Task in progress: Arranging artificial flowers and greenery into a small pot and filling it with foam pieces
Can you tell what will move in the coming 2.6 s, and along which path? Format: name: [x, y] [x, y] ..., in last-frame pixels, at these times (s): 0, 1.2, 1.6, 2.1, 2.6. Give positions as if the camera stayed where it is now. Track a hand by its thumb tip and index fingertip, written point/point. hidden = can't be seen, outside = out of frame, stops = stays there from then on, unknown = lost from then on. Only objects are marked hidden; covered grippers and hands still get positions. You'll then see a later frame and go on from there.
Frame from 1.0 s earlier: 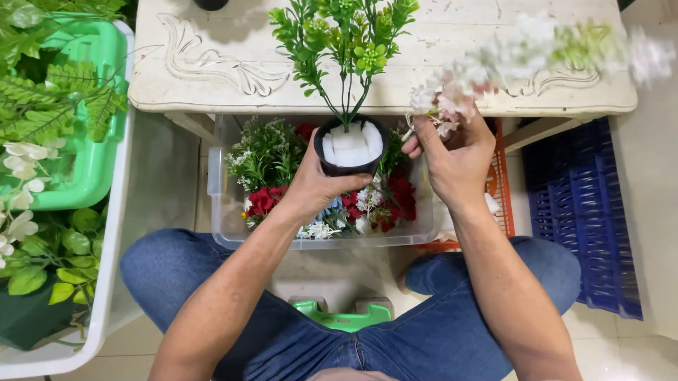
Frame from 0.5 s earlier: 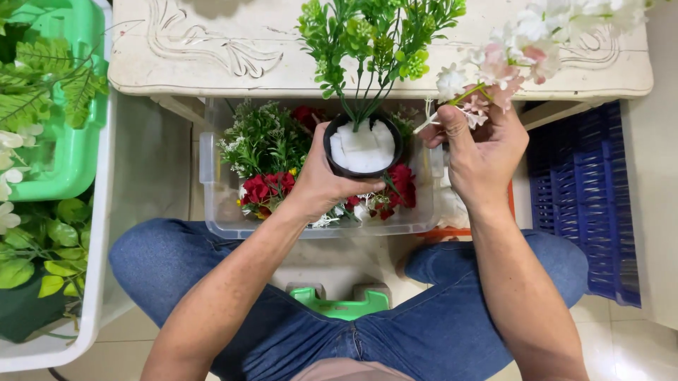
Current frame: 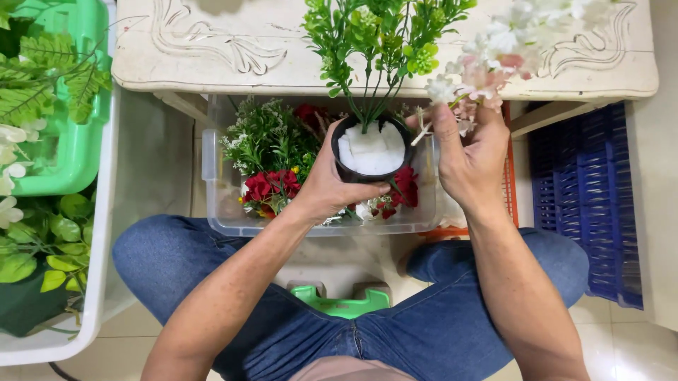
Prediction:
white and pink artificial flower stem: [509, 53] [462, 52] [456, 54] [463, 58] [426, 71]
right hand: [432, 103]/[435, 106] [422, 109]/[449, 110] [420, 115]/[435, 109] [431, 110]/[441, 107] [408, 122]/[419, 118]

